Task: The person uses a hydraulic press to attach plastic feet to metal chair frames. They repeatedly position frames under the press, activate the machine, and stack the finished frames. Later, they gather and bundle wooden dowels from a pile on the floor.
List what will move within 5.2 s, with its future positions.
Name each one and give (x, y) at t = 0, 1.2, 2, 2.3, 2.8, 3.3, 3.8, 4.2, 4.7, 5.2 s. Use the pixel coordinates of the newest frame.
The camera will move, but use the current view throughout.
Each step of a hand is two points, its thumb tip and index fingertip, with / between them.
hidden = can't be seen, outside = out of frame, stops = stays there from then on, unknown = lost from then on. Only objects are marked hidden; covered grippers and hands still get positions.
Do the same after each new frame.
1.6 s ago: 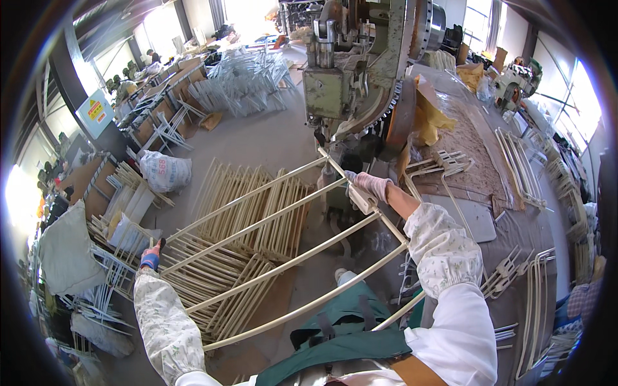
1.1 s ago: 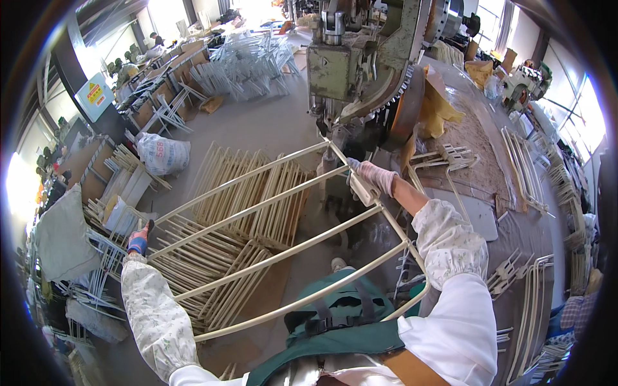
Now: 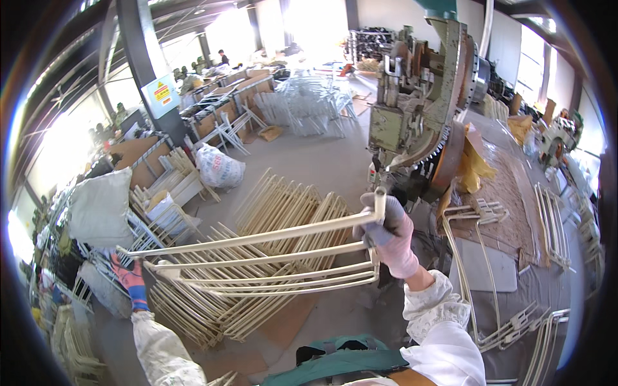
cream tubular chair frame: (266, 259) (193, 312) (127, 331) (125, 329) (139, 330) (161, 325) (165, 320) (161, 321) hidden hidden
bunch of loose cream tubes: hidden hidden hidden hidden hidden hidden hidden hidden (436, 381) (460, 384)
left hand: (137, 264)/(114, 255) (130, 361)/(142, 369) (147, 351)/(153, 349) (149, 348)/(151, 349) (155, 339)/(157, 337) (173, 330)/(173, 330) (195, 346)/(195, 347) (192, 343)/(194, 346) (237, 323)/(237, 326) (285, 332)/(283, 330)
right hand: (363, 225)/(362, 207) (280, 281)/(280, 294) (168, 346)/(167, 345) (173, 347)/(176, 347) (164, 345)/(165, 347) (187, 331)/(185, 325) (190, 336)/(193, 332) (227, 358)/(230, 360) (273, 359)/(275, 360) (428, 381)/(425, 371)

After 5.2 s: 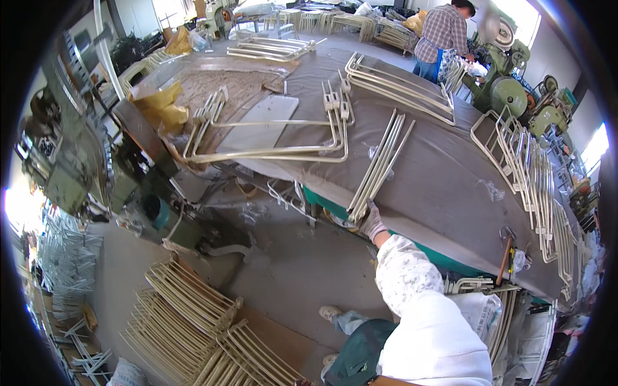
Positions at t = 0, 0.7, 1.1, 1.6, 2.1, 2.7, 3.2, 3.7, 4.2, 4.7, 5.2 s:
curved cream tube: (391, 164) (391, 164) (391, 164) (391, 164) (413, 163) (412, 173) (285, 226) (249, 293) (231, 372) outside outside
bunch of loose cream tubes: (379, 164) (390, 173) (390, 165) (390, 165) (390, 165) (390, 165) (390, 165) hidden hidden hidden hidden
left hand: (292, 344)/(291, 346) (290, 284)/(284, 284) (248, 170)/(239, 181) (244, 168)/(236, 178) (243, 193)/(236, 195) (275, 300)/(272, 307) (309, 361)/(311, 364) (333, 377)/(337, 375) (391, 353)/(393, 349) outside outside
right hand: (364, 198)/(351, 201) (385, 210)/(387, 219) (365, 170)/(369, 162) (320, 156)/(334, 141) (398, 181)/(409, 176) (406, 184)/(409, 187) (352, 235)/(358, 231) (288, 276)/(291, 270) (253, 353)/(254, 349) outside outside

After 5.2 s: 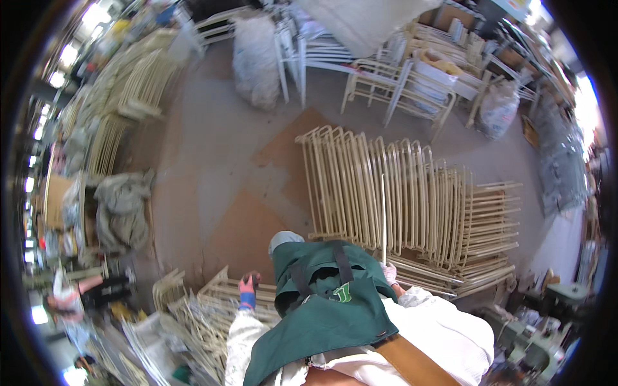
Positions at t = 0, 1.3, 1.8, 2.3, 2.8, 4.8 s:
curved cream tube: (383, 222) (411, 149) (436, 130) (488, 165) (524, 185) (564, 261)
left hand: (251, 273)/(254, 273) (290, 46)/(289, 48) (331, 38)/(325, 40) (454, 71)/(450, 69) (487, 63)/(484, 61) (563, 206)/(561, 204)
right hand: (378, 262)/(380, 266) (390, 155)/(385, 161) (408, 139)/(400, 142) (457, 153)/(450, 155) (500, 175)/(495, 177) (559, 257)/(557, 259)

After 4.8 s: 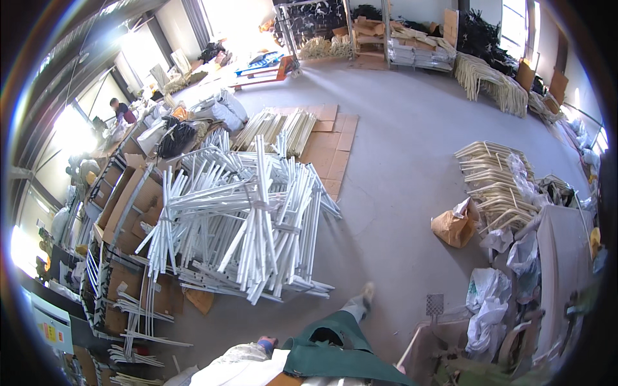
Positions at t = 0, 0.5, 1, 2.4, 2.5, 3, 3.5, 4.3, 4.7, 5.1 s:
curved cream tube: (409, 349) (415, 238) (434, 182) (348, 94) (341, 91) (317, 102) (325, 129) (317, 151) (322, 150) (327, 154)
left hand: (278, 343)/(275, 343) (365, 213)/(364, 217) (342, 193)/(342, 196) (330, 98)/(332, 100) (325, 98)/(325, 99) (301, 111)/(299, 115) (317, 143)/(319, 142) (291, 166)/(292, 167) stops
right hand: (394, 359)/(395, 365) (437, 265)/(441, 273) (438, 190)/(440, 195) (370, 76)/(372, 77) (365, 77)/(367, 76) (337, 88)/(335, 88) (305, 123)/(299, 122) (312, 116)/(313, 118) stops

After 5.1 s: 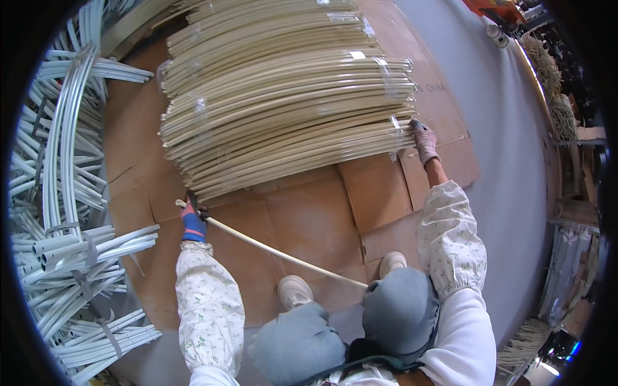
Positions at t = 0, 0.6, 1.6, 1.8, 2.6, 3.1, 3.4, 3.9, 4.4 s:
curved cream tube: (278, 253) (275, 264) (335, 190) (330, 183) (309, 186) (310, 214) (335, 227) (391, 236) (427, 246)
taped bundle of cream tubes: (299, 156) (305, 176) (311, 176) stops
curved cream tube: hidden hidden hidden hidden hidden (368, 172) (350, 168) (425, 167) (494, 180)
left hand: (190, 189)/(192, 196) (189, 218)/(196, 221) (223, 208)/(229, 205) (214, 203)/(219, 200) (223, 199)/(229, 202) (229, 235)/(241, 232) (233, 226)/(241, 229) (297, 179)/(307, 189) (372, 201)/(380, 205)
right hand: (416, 123)/(414, 129) (430, 171)/(426, 169) (370, 188)/(366, 177) (365, 181)/(359, 170) (435, 155)/(434, 152) (470, 154)/(469, 156) (447, 156)/(445, 152) (494, 190)/(495, 190) (533, 224)/(533, 225)

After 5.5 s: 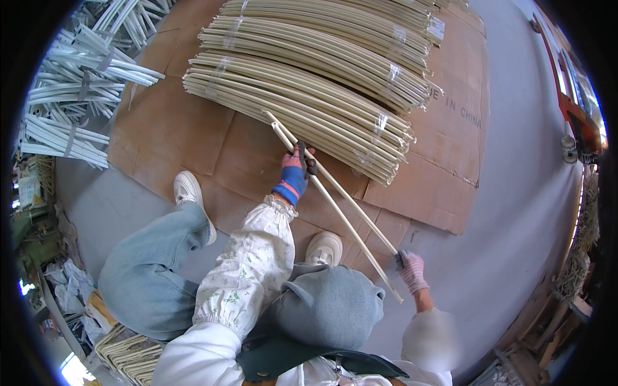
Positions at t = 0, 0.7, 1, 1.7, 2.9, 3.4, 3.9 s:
curved cream tube: (338, 212) (343, 180) (338, 187) (347, 175) (370, 219) (349, 204) (371, 200)
curved cream tube: (338, 188) (333, 161) (354, 190) (354, 170) (379, 215) (354, 193) (378, 191)
left hand: (297, 142)/(306, 147) (329, 162)/(337, 156) (314, 130)/(343, 121) (310, 131)/(343, 120) (232, 113)/(229, 117) (222, 135)/(220, 142) (208, 120)/(211, 132)
right hand: (395, 257)/(399, 254) (359, 218)/(357, 208) (369, 228)/(361, 218) (372, 212)/(378, 196) (444, 258)/(447, 242) (491, 280)/(502, 239) (483, 255)/(485, 230)

